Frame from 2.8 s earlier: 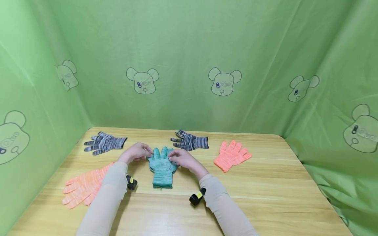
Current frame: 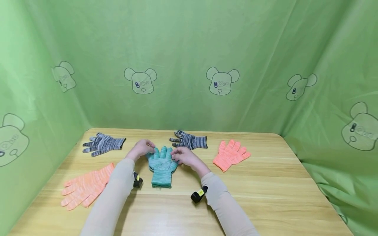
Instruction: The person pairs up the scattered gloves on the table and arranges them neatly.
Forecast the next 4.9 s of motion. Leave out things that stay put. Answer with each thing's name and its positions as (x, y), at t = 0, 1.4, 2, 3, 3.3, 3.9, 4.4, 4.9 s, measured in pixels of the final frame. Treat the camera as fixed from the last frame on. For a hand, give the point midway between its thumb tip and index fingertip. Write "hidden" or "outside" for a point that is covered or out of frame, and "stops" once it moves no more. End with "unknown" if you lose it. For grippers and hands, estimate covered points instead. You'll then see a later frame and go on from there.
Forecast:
left hand: (165, 148) (161, 158) (161, 159) (161, 159) (161, 159) (160, 159) (160, 159) (162, 163)
right hand: (181, 155) (178, 148) (182, 149) (181, 145) (182, 145) (180, 146) (180, 148) (182, 149)

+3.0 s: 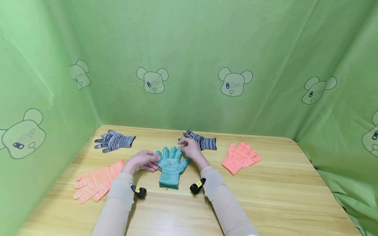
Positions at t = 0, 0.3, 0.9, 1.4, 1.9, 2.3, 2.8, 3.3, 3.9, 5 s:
left hand: (169, 158) (169, 158) (169, 158) (169, 158) (170, 163) (171, 165) (169, 163) (169, 156) (173, 148) (173, 149)
right hand: (189, 146) (191, 146) (189, 146) (189, 148) (190, 149) (190, 158) (191, 159) stops

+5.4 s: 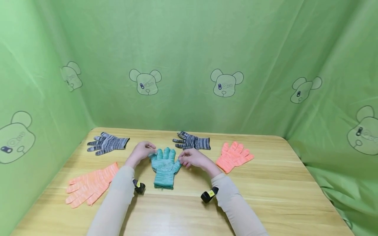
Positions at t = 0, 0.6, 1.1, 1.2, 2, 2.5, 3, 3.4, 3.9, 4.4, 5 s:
left hand: (166, 149) (164, 158) (167, 163) (168, 164) (164, 162) (161, 155) (143, 153) (120, 151) (96, 160) (92, 170) (97, 168)
right hand: (188, 159) (186, 163) (183, 166) (182, 168) (186, 164) (191, 159) (180, 159) (161, 163) (139, 170) (127, 174) (127, 181)

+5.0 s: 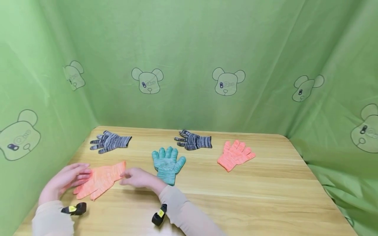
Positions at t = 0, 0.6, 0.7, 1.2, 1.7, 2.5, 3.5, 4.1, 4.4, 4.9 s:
orange knit glove: (102, 179) (110, 179) (111, 179) (109, 179) (109, 177) (117, 174) (119, 175) (123, 175) stops
left hand: (100, 166) (113, 161) (115, 160) (105, 159) (97, 165) (108, 156) (109, 164) (116, 159) (112, 161) (115, 165)
right hand: (130, 179) (134, 189) (134, 190) (136, 179) (138, 171) (141, 182) (143, 177) stops

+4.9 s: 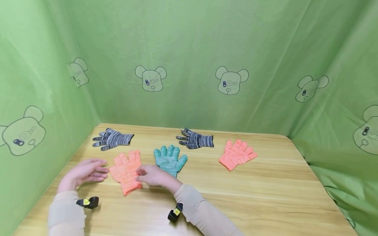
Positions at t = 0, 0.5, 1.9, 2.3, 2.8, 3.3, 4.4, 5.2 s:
left hand: (117, 162) (123, 157) (124, 154) (125, 150) (140, 141) (166, 137) (206, 141) (226, 147)
right hand: (146, 175) (146, 176) (144, 175) (152, 169) (172, 161) (196, 157) (233, 151) (250, 148)

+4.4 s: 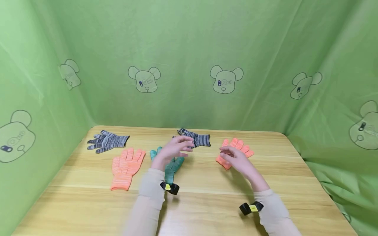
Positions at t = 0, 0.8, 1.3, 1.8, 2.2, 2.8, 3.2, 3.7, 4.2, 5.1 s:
orange knit glove: (234, 148) (234, 148) (231, 154) (230, 154) (229, 156) (230, 157) (228, 157) stops
left hand: (202, 141) (223, 146) (227, 152) (228, 159) (229, 159) (230, 159) (230, 159) (229, 160) (228, 159) (228, 156)
right hand: (229, 150) (246, 147) (249, 149) (248, 150) (249, 150) (255, 152) (253, 153) (249, 151) (245, 154) (246, 148)

